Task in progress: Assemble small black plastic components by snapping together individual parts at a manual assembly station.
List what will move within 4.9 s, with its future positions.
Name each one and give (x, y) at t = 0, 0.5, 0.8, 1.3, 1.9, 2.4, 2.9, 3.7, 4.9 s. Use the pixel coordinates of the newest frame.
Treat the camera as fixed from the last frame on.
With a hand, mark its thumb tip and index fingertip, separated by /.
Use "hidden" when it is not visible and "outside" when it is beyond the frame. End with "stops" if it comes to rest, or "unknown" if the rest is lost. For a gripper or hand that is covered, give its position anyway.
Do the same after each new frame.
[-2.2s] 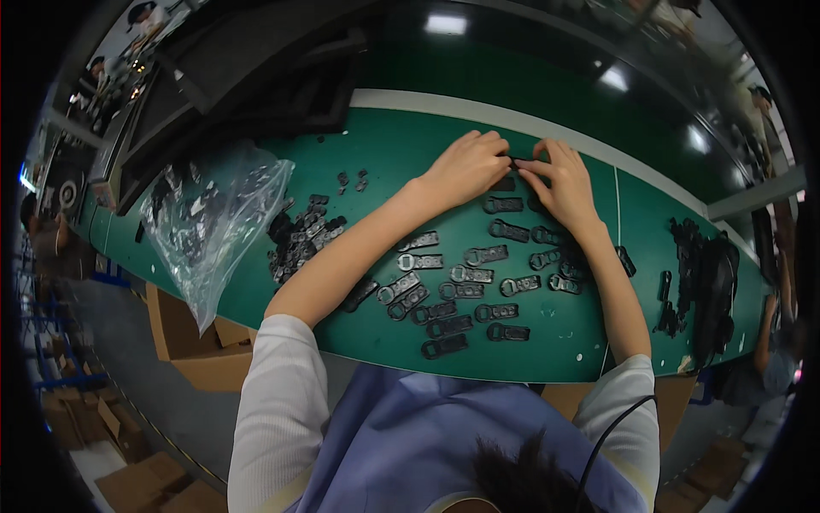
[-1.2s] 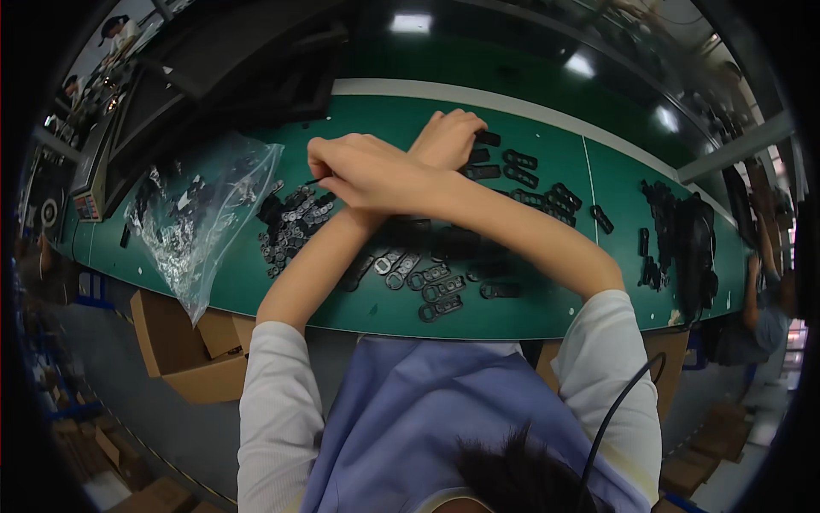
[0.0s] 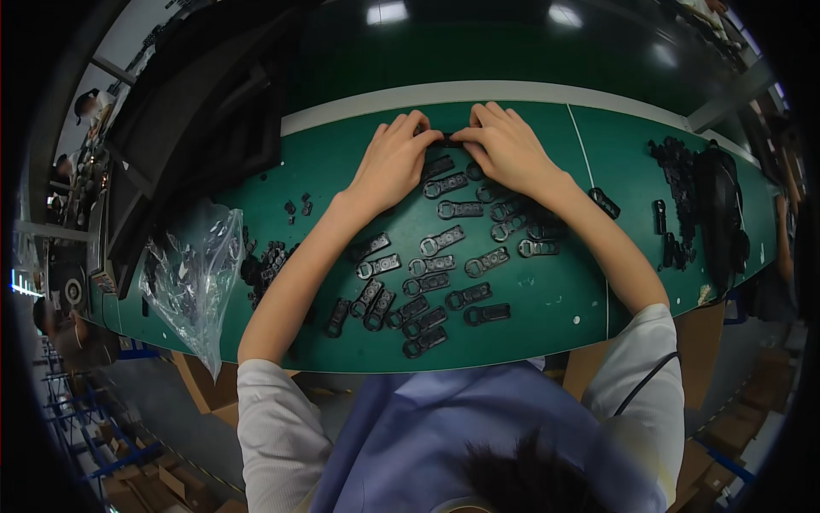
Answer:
black foam tray: (192, 77) (192, 77) (192, 77) (192, 77) (192, 77) (192, 77) (175, 97) (497, 42) (357, 68)
black plastic housing: (487, 169) (487, 169) (488, 164) (488, 163) (486, 167) (487, 158) (494, 162) (489, 171) (432, 172)
left hand: (420, 149)/(435, 137) (435, 149)/(445, 136) (470, 172)/(476, 158) (484, 147)/(482, 148) (473, 178)/(481, 166) (470, 173)/(482, 164) (478, 177)/(483, 162) (474, 193)/(483, 178) (347, 319)/(330, 297)
right hand: (466, 148)/(457, 137) (521, 142)/(518, 133) (519, 159)/(523, 147) (502, 159)/(496, 146) (501, 168)/(501, 161) (506, 143)/(498, 133) (241, 48)/(273, 48) (628, 25)/(620, 27) (452, 244)/(426, 225)

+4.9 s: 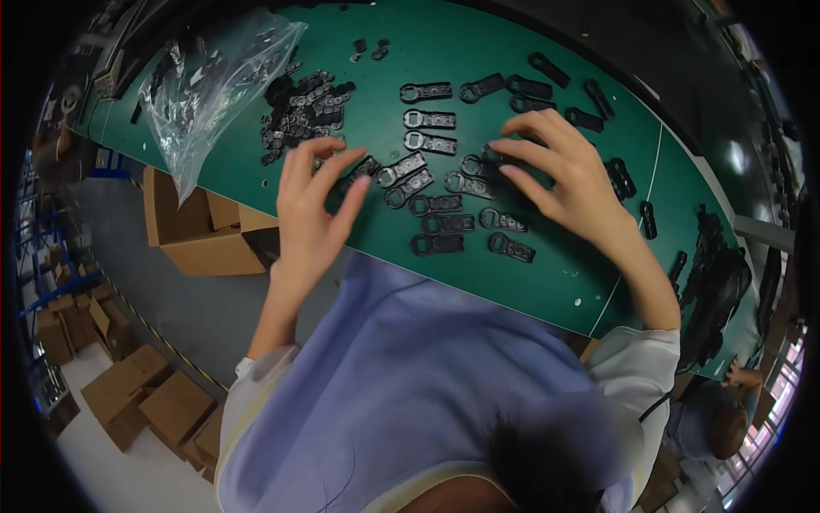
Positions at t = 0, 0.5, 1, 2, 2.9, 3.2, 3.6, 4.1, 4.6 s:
black plastic housing: (483, 87) (429, 84) hidden hidden hidden hidden hidden hidden hidden
bunch of black plastic housings: hidden (416, 133) (424, 113) (418, 107) (415, 83) (427, 72) (543, 6) hidden hidden
bunch of black plastic housings: hidden hidden hidden hidden hidden hidden hidden (502, 154) (473, 177)
left hand: (366, 185)/(361, 152) (394, 170)/(397, 122) (348, 185)/(352, 154) (431, 149)/(388, 97) (422, 123)/(393, 75) (422, 111)/(402, 63) (534, 16)/outside (457, 122)/(456, 71) (449, 256)/(423, 200)
right hand: (513, 166)/(501, 133) (438, 131)/(415, 94) (429, 146)/(423, 123) (465, 113)/(425, 73) (459, 109)/(421, 61) (461, 94)/(431, 50) (553, 22)/outside (535, 176)/(524, 138) (505, 187)/(502, 147)

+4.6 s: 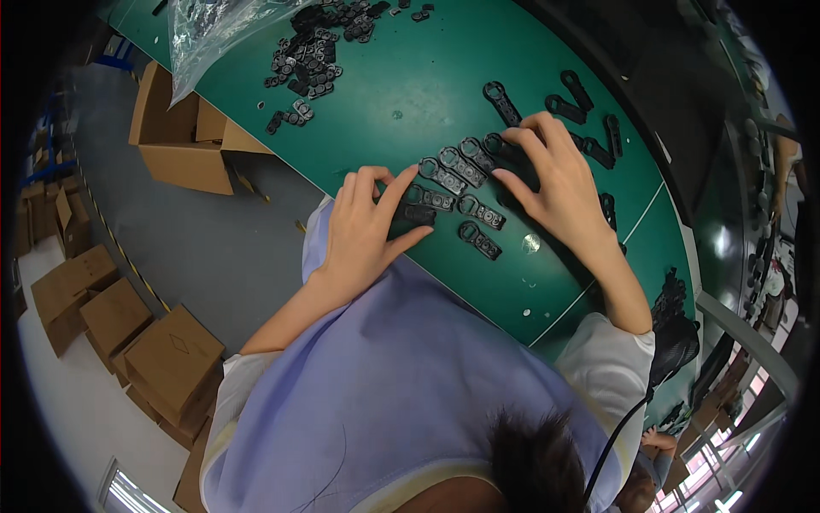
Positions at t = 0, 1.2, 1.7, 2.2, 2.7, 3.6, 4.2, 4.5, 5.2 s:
black plastic housing: (577, 90) (577, 90) (577, 90) (577, 90) (577, 90) (575, 100) outside (606, 11) hidden
bunch of black plastic housings: (418, 205) (411, 107) outside outside outside outside outside hidden hidden
bunch of black plastic housings: (471, 160) (448, 104) (471, 112) (550, 32) (634, 35) (633, 38) hidden hidden hidden
black plastic housing: hidden hidden hidden (499, 104) (499, 104) (493, 99) (500, 86) stops
black plastic housing: hidden hidden hidden (481, 137) (481, 137) (495, 115) (504, 105) stops
left hand: (421, 228)/(415, 166) (427, 132)/(429, 72) (490, 16)/outside outside (529, 4)/outside (485, 124)/(500, 93) (538, 45)/(546, 17) outside outside
right hand: (498, 180)/(508, 142) (434, 137)/(436, 66) (433, 137)/(459, 89) (506, 53)/(544, 10) (611, 43)/(625, 26) (555, 127)/(567, 114) outside (597, 11)/(608, 20) (579, 5)/outside

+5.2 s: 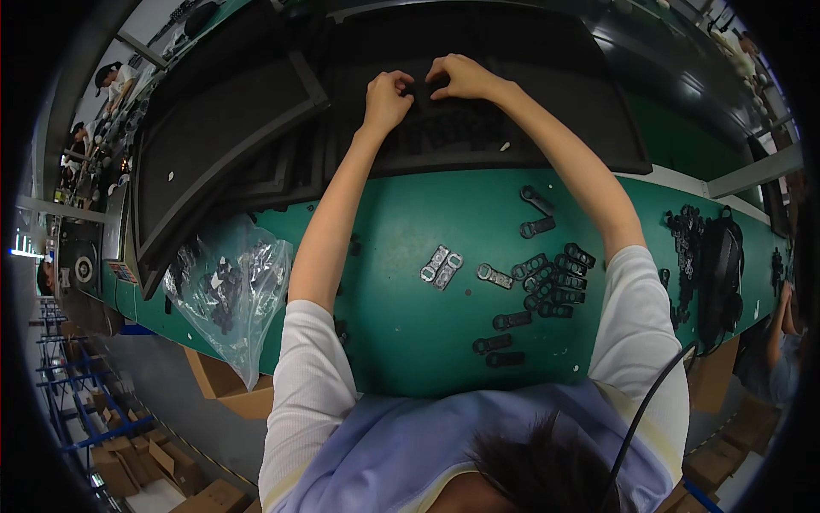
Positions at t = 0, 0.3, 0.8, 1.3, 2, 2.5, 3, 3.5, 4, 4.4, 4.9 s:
black plastic housing: (537, 201) (537, 201) (537, 201) (537, 201) (537, 201) (537, 201) (537, 201) (542, 191) (461, 193) hidden hidden
black plastic housing: (434, 264) (434, 264) (430, 279) (414, 265) (343, 177) (351, 139) (360, 138) hidden hidden hidden hidden
black plastic housing: (447, 271) (447, 271) (447, 285) (450, 287) (450, 287) (428, 177) (409, 98) hidden hidden hidden hidden
black plastic housing: (495, 276) (495, 276) (426, 140) (409, 89) hidden hidden hidden hidden hidden hidden hidden
left hand: (409, 98)/(410, 82) (428, 102)/(426, 87) (438, 294)/(446, 267) (405, 273)/(418, 254) (353, 188)/(353, 145) (356, 151)/(365, 111) (365, 141)/(368, 117) (374, 134)/(372, 112) (341, 156)/(340, 137) (353, 150)/(351, 133) (447, 320)/(443, 297)
right hand: (432, 95)/(426, 78) (474, 142)/(473, 123) (426, 150)/(419, 134) (402, 105)/(405, 88) (435, 231)/(416, 204) (428, 183)/(409, 174) (422, 99)/(405, 98) (535, 198)/(529, 178) (466, 201)/(452, 181) (358, 122)/(365, 108) (523, 339)/(521, 321)

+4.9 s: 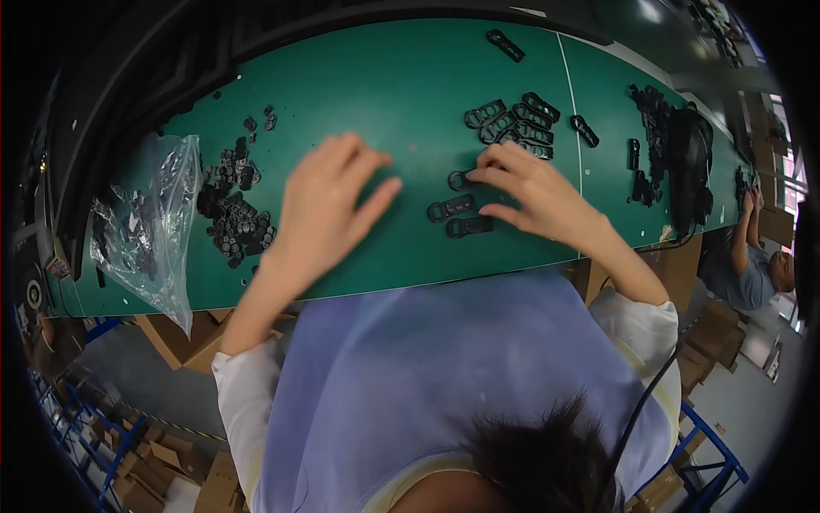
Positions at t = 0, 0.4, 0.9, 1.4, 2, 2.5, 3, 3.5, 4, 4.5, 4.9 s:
black plastic housing: (584, 131) (584, 131) (584, 131) (584, 131) (584, 131) (584, 131) (584, 131) (584, 131) (545, 118) hidden hidden
black plastic housing: (505, 45) (505, 45) (505, 45) (505, 45) (505, 45) (510, 42) (514, 41) (435, 54) (410, 56) stops
black plastic housing: (469, 227) (469, 228) (468, 229) (449, 166) hidden hidden hidden hidden hidden hidden hidden
black plastic housing: (451, 208) (410, 192) (417, 201) (422, 194) hidden hidden hidden hidden hidden hidden hidden
black plastic housing: (469, 178) (431, 181) (432, 184) (432, 179) hidden hidden hidden hidden hidden hidden hidden
bunch of black plastic housings: (515, 126) (515, 126) (515, 126) (515, 126) (515, 126) (515, 126) (494, 117) (377, 148) (377, 160) stops
left hand: (390, 190)/(381, 161) (430, 233)/(400, 179) (434, 214)/(402, 166) (438, 196)/(419, 149) outside outside (480, 43)/(504, 35) (416, 58)/(433, 44) (465, 110)/(484, 86) (501, 103)/(522, 91) (595, 147)/(616, 148)
right hand: (486, 207)/(481, 184) (433, 209)/(431, 180) (471, 233)/(460, 215) (470, 190)/(454, 165) outside outside (484, 136)/(494, 94) (375, 159)/(380, 109) (513, 137)/(525, 104) (623, 160)/(647, 152) (601, 204)/(614, 183)

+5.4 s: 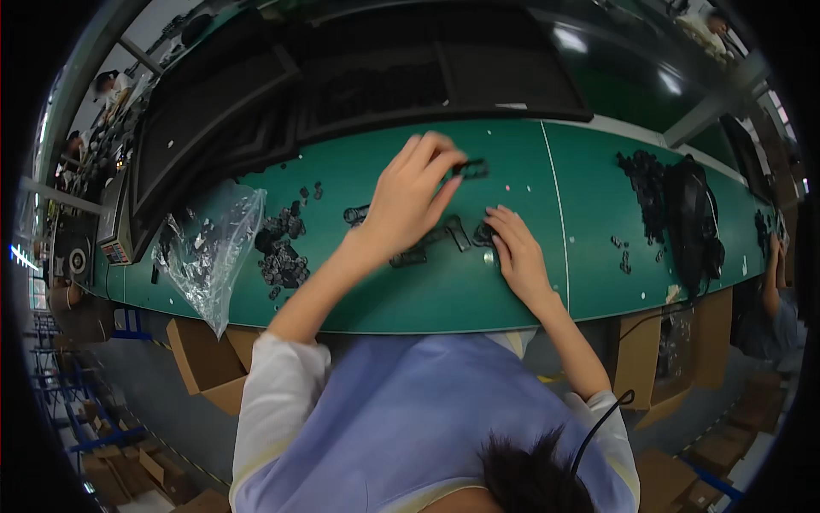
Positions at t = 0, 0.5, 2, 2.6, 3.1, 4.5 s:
small black button insert: hidden hidden hidden hidden (309, 281) (420, 257)
left hand: (456, 183)/(460, 163) (415, 297)/(412, 278) (400, 306)/(399, 299) (402, 314)/(408, 295) (382, 318)/(377, 305) (398, 287)/(408, 263)
right hand: (498, 237)/(489, 214) (383, 214)/(368, 200) (431, 300)/(422, 289) (438, 294)/(427, 284) (318, 276)/(305, 273) (433, 260)/(426, 251)

